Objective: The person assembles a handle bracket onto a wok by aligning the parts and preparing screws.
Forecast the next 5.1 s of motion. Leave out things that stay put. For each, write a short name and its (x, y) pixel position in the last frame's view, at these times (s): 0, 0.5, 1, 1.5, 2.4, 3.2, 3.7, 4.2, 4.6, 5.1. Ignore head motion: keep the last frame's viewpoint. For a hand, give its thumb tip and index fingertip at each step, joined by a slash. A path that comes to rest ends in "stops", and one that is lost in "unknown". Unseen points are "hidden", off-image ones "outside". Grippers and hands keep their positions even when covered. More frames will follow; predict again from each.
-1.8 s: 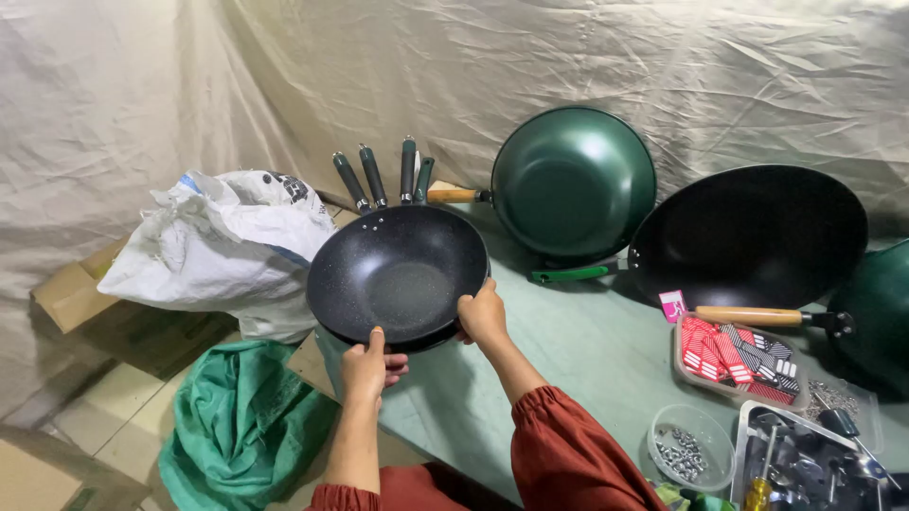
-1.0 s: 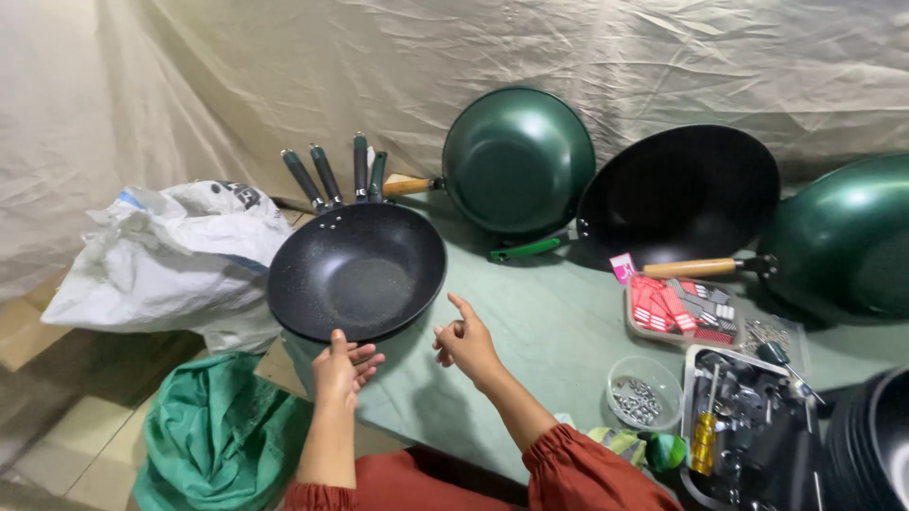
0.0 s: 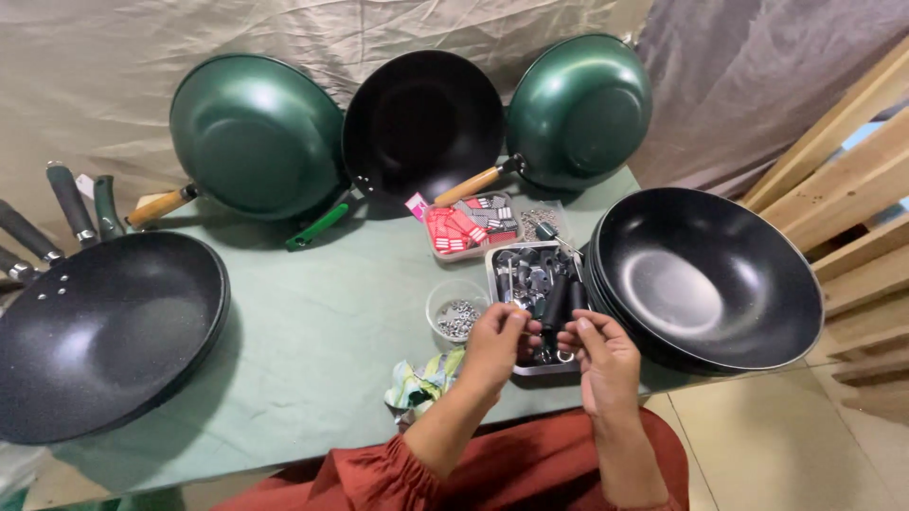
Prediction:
handleless green wok with black interior: (707, 278) (707, 278) (719, 288) (724, 268) (371, 302) (333, 327) (325, 330) stops
green patterned rag: (423, 385) (423, 385) (423, 385) (423, 385) (423, 385) (423, 385) (444, 413) (452, 386) (422, 397) (432, 402)
left hand: (522, 313)/(527, 317) (660, 303)/(632, 329) (657, 320)/(642, 329) (662, 328)/(651, 347) (393, 397)/(409, 405) (377, 394)/(399, 397) (401, 370)/(436, 370) (446, 373)/(454, 368) (462, 358)/(458, 343) (487, 320)/(495, 313)
right hand: (581, 322)/(577, 314) (674, 331)/(642, 333) (680, 326)/(661, 343) (676, 347)/(669, 346) (445, 362)/(448, 378) (402, 380)/(424, 389) (446, 390)/(450, 383) (470, 356)/(471, 360) (487, 313)/(484, 311) (535, 269)/(528, 266)

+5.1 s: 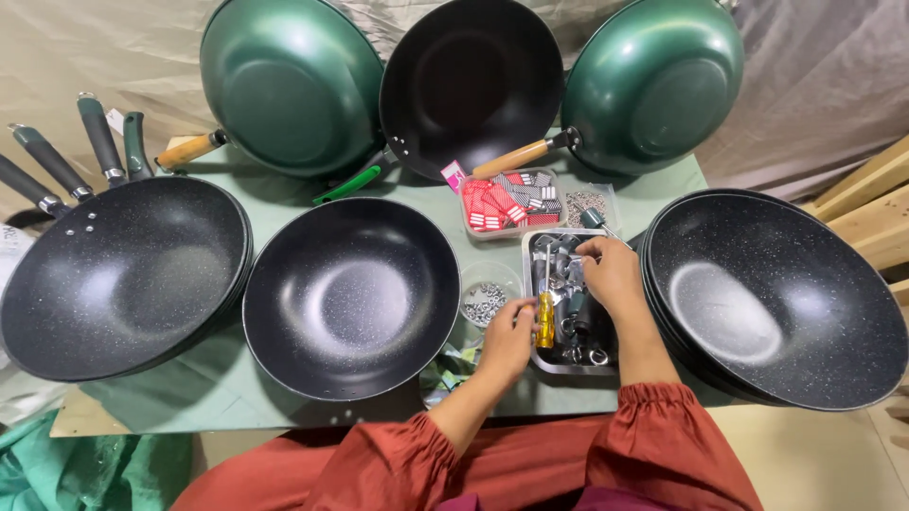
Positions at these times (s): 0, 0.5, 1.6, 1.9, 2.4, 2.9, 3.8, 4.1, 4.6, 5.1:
handleless green wok with black interior: (351, 299) (351, 299) (351, 299) (351, 299) (351, 299) (351, 299) (351, 299) (351, 299) (350, 305) (332, 292)
shiny metal handle bracket: hidden hidden (427, 333) (416, 339) (418, 345) (416, 348) (441, 360) (444, 358) (463, 347) (456, 345)
left hand: (529, 309)/(538, 302) (548, 267)/(552, 274) (431, 347)/(422, 322) (417, 354)/(407, 326) (409, 354)/(416, 351) (420, 353)/(423, 351) (433, 369)/(435, 339) (440, 375)/(437, 346) (414, 378)/(415, 377) (410, 347)/(400, 330)
right hand: (587, 258)/(578, 253) (578, 269)/(570, 256) (449, 339)/(447, 329) (430, 352)/(430, 341) (424, 361)/(429, 318) (439, 348)/(438, 327) (446, 378)/(435, 370) (450, 376)/(444, 366) (438, 347)/(427, 382) (427, 345)/(428, 314)

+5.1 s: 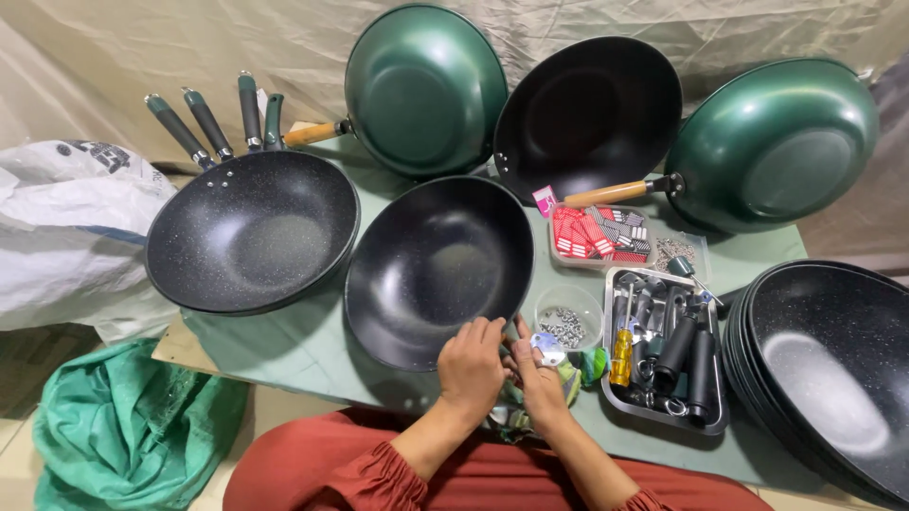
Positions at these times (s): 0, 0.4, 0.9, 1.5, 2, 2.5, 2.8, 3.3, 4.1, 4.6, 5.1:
handleless green wok with black interior: (439, 274) (480, 230) (431, 259) (459, 273) stops
shiny metal handle bracket: (545, 349) (533, 352) (543, 357) (542, 357) (519, 363) (509, 350) (507, 351) (498, 341) (475, 343) (492, 329) (476, 340)
left hand: (508, 339)/(501, 321) (478, 303)/(478, 302) (387, 299)/(394, 291) (411, 327)/(422, 324) (439, 333)/(443, 341) (456, 341)/(452, 339) (458, 341)/(453, 336) (476, 335)/(467, 325) (462, 339)/(459, 352) (465, 342)/(460, 332) (455, 337)/(452, 327)
right hand: (520, 342)/(519, 315) (509, 344)/(508, 312) (516, 347)/(517, 313) (515, 348)/(507, 330) (504, 363)/(501, 366) (498, 356)/(504, 373) (495, 356)/(497, 375) (499, 348)/(495, 349) (478, 371)/(480, 369) (496, 355)/(496, 351) (480, 368)/(484, 364)

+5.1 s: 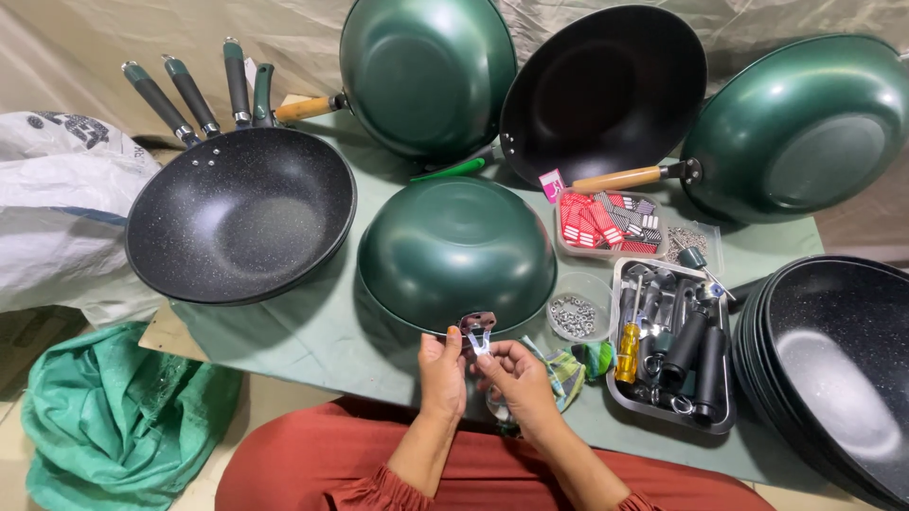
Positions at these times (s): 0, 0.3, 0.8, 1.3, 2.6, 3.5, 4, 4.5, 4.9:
shiny metal handle bracket: (477, 331) (482, 330) (478, 331) (503, 316) (506, 313) (486, 327) stops
left hand: (455, 327)/(452, 315) (458, 324)/(457, 318) (464, 325)/(458, 327) stops
right hand: (481, 360)/(485, 356) (481, 359)/(485, 357) (479, 361)/(483, 357) (503, 342)/(507, 343) (507, 340)/(510, 341) (486, 353)/(492, 355) stops

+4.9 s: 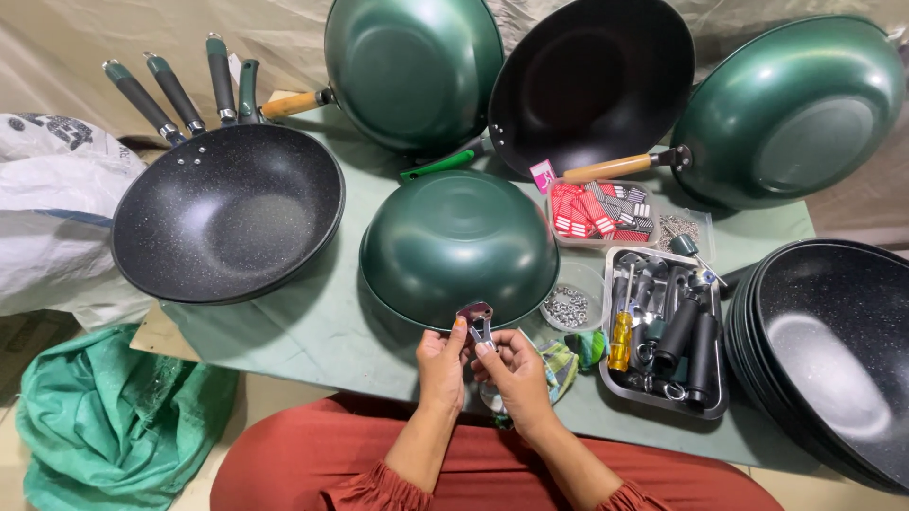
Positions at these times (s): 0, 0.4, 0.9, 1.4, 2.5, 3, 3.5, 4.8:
right hand: (480, 347)/(484, 347) (480, 347)/(483, 347) (479, 347)/(484, 347) (479, 347)/(484, 347) (474, 353)/(472, 346) (477, 349)/(474, 345) (480, 351)/(476, 346) (466, 369)/(468, 339)

